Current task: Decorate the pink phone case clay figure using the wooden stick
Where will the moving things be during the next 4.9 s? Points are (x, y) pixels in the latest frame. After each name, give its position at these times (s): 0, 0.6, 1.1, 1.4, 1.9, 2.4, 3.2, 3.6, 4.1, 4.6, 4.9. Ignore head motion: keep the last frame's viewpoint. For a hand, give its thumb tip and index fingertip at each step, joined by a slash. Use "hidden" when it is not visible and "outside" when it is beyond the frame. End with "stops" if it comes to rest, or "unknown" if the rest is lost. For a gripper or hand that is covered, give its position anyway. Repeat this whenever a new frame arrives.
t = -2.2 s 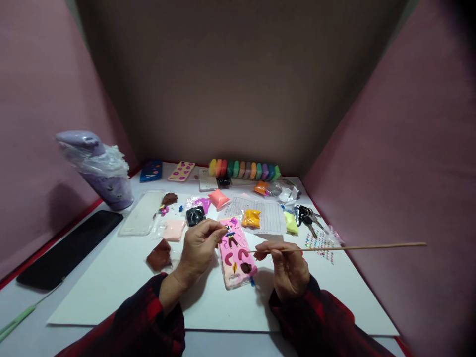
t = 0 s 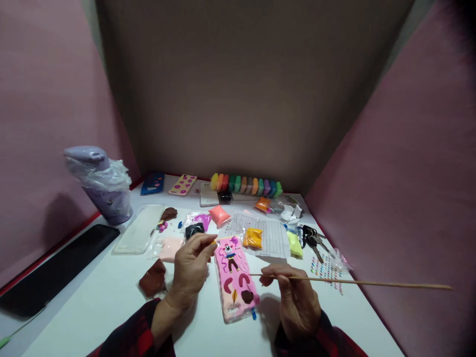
pink clay-decorated phone case: (236, 279) (236, 279) (236, 279) (236, 279) (236, 279) (236, 279) (235, 279) (232, 287) (237, 296) (241, 293) (246, 303)
long wooden stick: (347, 282) (346, 278) (344, 276) (348, 280) (326, 265) (316, 256) (302, 252) (295, 242) (292, 246) (304, 245) (303, 250)
left hand: (217, 243)/(218, 238) (216, 240)/(214, 248) (218, 243)/(219, 245) (216, 240)/(218, 246) (217, 240)/(215, 256) (220, 251)/(215, 269) (222, 249)/(218, 261) (224, 250)/(220, 262) (230, 254)/(225, 268) (222, 254)/(221, 260) (228, 265)/(230, 265)
right hand: (282, 276)/(275, 274) (283, 275)/(274, 274) (282, 273)/(273, 272) (284, 269)/(275, 266) (278, 266)/(270, 263) (277, 260)/(270, 262) (274, 253)/(272, 258) (266, 255)/(265, 264) (259, 263)/(268, 264) (265, 266)/(278, 267) (270, 268)/(281, 269)

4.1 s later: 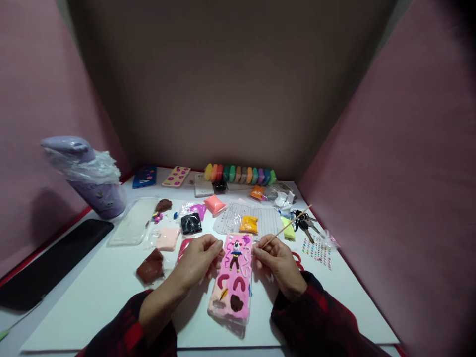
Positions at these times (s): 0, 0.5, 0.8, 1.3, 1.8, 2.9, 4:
pink clay-decorated phone case: (233, 278) (237, 275) (241, 283) (238, 283) (236, 276) hidden (219, 262)
long wooden stick: (284, 229) (295, 227) (294, 231) (294, 235) (294, 231) (342, 299) (300, 227)
blue plastic sculpting tool: (251, 289) (251, 289) (251, 289) (251, 289) (251, 289) (251, 289) (257, 263)
left hand: (225, 240)/(221, 253) (218, 240)/(217, 246) (223, 250)/(226, 250) (238, 252)/(239, 257) (232, 248)/(232, 249) unknown
right hand: (253, 247)/(261, 248) (258, 248)/(271, 249) (263, 250)/(273, 251) (262, 254)/(271, 251) (267, 240)/(263, 247) (282, 258)/(273, 253) (275, 245)/(270, 253)

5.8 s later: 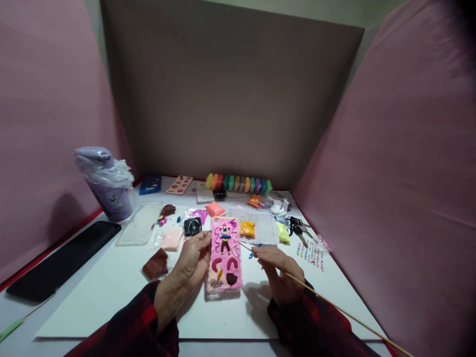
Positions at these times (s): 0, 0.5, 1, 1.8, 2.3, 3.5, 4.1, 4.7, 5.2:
long wooden stick: (320, 296) (323, 293) (325, 293) (326, 289) (326, 290) (329, 289) (326, 285) stops
left hand: (216, 244)/(212, 237) (221, 238)/(215, 234) (220, 238)/(213, 238) (221, 239)/(216, 235) (218, 243)/(216, 237) (222, 236)/(217, 237) (214, 243)/(217, 236) unknown

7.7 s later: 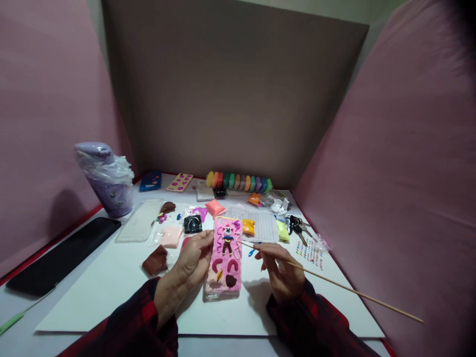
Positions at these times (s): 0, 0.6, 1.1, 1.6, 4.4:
left hand: (214, 241)/(217, 233) (214, 238)/(217, 231) (210, 243)/(213, 234) (212, 242)/(214, 234) (224, 239)/(226, 226)

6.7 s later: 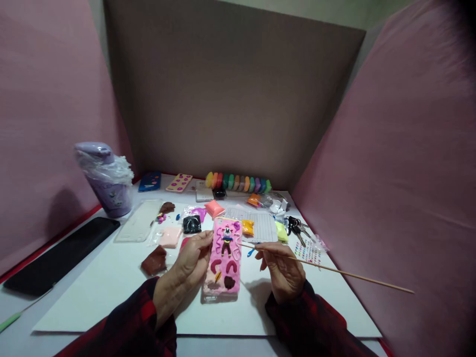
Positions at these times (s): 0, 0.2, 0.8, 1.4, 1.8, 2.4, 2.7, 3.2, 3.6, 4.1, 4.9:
long wooden stick: (324, 268) (324, 267) (324, 266) (322, 264) (322, 264) (322, 263) (320, 260) (320, 259) (317, 257) stops
left hand: (212, 243)/(215, 235) (222, 235)/(222, 228) (210, 240)/(215, 234) (210, 240)/(216, 234) (210, 241)/(217, 234) (210, 243)/(216, 236) (220, 239)/(219, 234) (223, 239)/(223, 230) (223, 240)/(222, 232) (222, 239)/(223, 231) (219, 240)/(220, 234)

